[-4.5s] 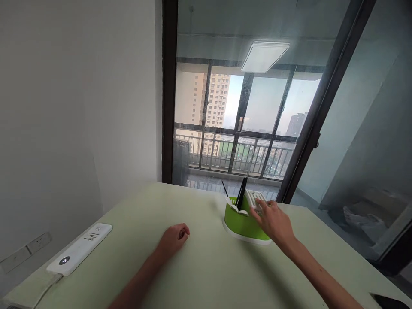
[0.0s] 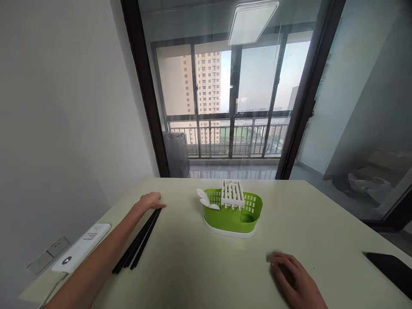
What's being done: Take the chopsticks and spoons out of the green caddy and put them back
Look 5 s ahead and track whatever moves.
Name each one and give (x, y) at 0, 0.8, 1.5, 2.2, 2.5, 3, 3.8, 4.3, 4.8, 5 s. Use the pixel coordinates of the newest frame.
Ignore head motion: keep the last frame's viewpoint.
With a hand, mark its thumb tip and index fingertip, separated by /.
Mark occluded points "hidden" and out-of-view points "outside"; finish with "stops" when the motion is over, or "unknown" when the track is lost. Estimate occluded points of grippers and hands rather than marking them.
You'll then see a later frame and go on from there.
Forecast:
bunch of white spoons: (207, 199) (207, 199) (211, 205) (210, 202) (210, 201) (195, 182) (167, 231) stops
left hand: (170, 205)/(163, 203) (219, 191)/(217, 186) (219, 205)/(214, 206) (221, 205)/(211, 204) (214, 196)/(206, 195) (187, 164)/(183, 176) (178, 209)/(166, 212) (178, 212)/(168, 217) (180, 210)/(171, 217) (180, 208)/(173, 216)

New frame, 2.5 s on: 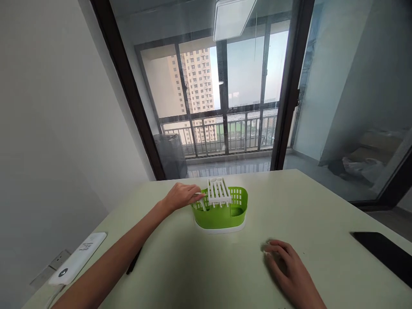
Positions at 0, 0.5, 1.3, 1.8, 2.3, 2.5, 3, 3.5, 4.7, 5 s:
green utensil caddy: (220, 208) (220, 208) (220, 208) (220, 208) (220, 208) (220, 208) (220, 208) (220, 208) (181, 189) (171, 190)
bunch of white spoons: (200, 201) (185, 184) (162, 234) stops
left hand: (203, 195)/(197, 195) (176, 166)/(174, 179) (173, 211)/(160, 216) (174, 214)/(163, 221) (175, 213)/(167, 220) (175, 211)/(169, 219) (176, 209)/(171, 216) (174, 188)/(174, 190) (179, 182)/(182, 173) (166, 183)/(168, 174)

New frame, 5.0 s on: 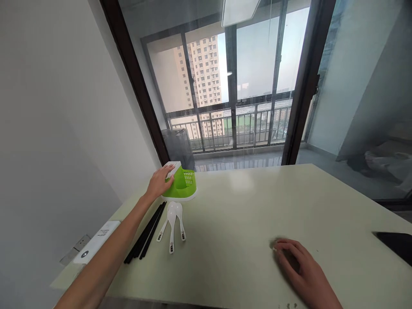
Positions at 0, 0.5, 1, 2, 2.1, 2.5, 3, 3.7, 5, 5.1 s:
left hand: (173, 176)/(175, 167) (187, 209)/(190, 209) (194, 256)/(199, 262) (193, 257)/(198, 260) (186, 253)/(190, 253) (156, 230)/(147, 217) (152, 234)/(149, 226) (153, 233)/(150, 228) stops

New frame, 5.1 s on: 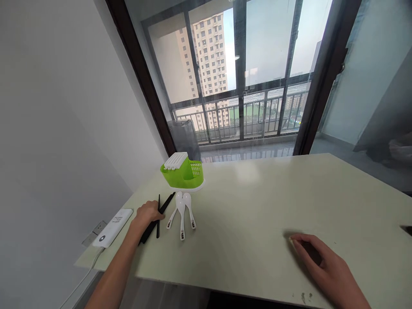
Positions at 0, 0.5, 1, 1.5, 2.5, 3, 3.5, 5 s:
bunch of black chopsticks: (155, 219) (155, 217) (160, 214) (219, 219) (232, 223) stops
bunch of white spoons: (182, 212) (182, 212) (182, 212) (182, 212) (182, 212) (181, 208) (180, 206) (247, 226)
left hand: (161, 218)/(157, 213) (156, 216)/(158, 211) (167, 207)/(167, 211) (220, 219)/(221, 216) (221, 211)/(212, 202) (185, 210)/(171, 200) (182, 207)/(171, 203) (237, 231)/(236, 234)
right hand: (295, 245)/(293, 241) (294, 244)/(293, 240) (293, 243)/(291, 239) (293, 242)/(290, 240) (294, 242)/(290, 239) (293, 241)/(290, 239) (292, 242)/(289, 240) (262, 207)/(256, 199)

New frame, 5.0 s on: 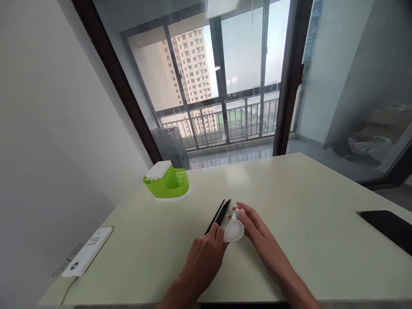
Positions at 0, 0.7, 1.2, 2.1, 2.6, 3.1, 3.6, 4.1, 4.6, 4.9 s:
green utensil caddy: (167, 182) (167, 182) (167, 182) (167, 182) (167, 182) (167, 182) (173, 183) (202, 181) (235, 178) (238, 179)
bunch of white spoons: (230, 233) (245, 234) (249, 231) (245, 224) (245, 220) (245, 224) stops
left hand: (223, 239)/(222, 242) (244, 245)/(241, 255) (247, 242)/(246, 244) (248, 231)/(245, 215) (253, 234)/(246, 215) (191, 169)/(184, 159) (181, 167)/(175, 164) (199, 170)/(197, 162) (239, 168)/(235, 158) (243, 168)/(241, 160)
right hand: (242, 213)/(238, 204) (252, 219)/(245, 214) (249, 208)/(244, 207) (245, 203)/(240, 202) (250, 199)/(246, 196) (260, 196)/(255, 193) (260, 195)/(256, 191) (258, 194)/(254, 191) (258, 194)/(256, 189) (259, 198)/(261, 183)

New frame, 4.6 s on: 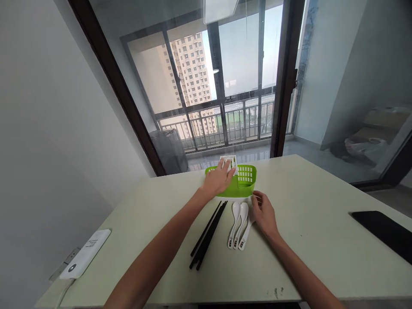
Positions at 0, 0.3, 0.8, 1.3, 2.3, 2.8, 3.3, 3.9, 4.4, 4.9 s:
pair of black chopsticks: hidden hidden (205, 232) (204, 231) (196, 214) (189, 199) (194, 202) (195, 193) (213, 154) (217, 170)
left hand: (235, 170)/(231, 161) (239, 171)/(237, 163) (212, 204)/(213, 205) (214, 219)/(209, 220) (190, 223)/(197, 215) (192, 203)/(193, 201) (196, 207)/(198, 204) (200, 210)/(205, 213) (186, 203)/(193, 208) (191, 208)/(195, 214)
right hand: (254, 197)/(252, 192) (255, 200)/(257, 185) (251, 201)/(248, 189) (266, 193)/(265, 188) (265, 192)/(264, 197) (253, 195)/(251, 200) (195, 189)/(193, 182) (192, 170)/(197, 175) (220, 132)/(224, 135) (219, 150)/(222, 152)

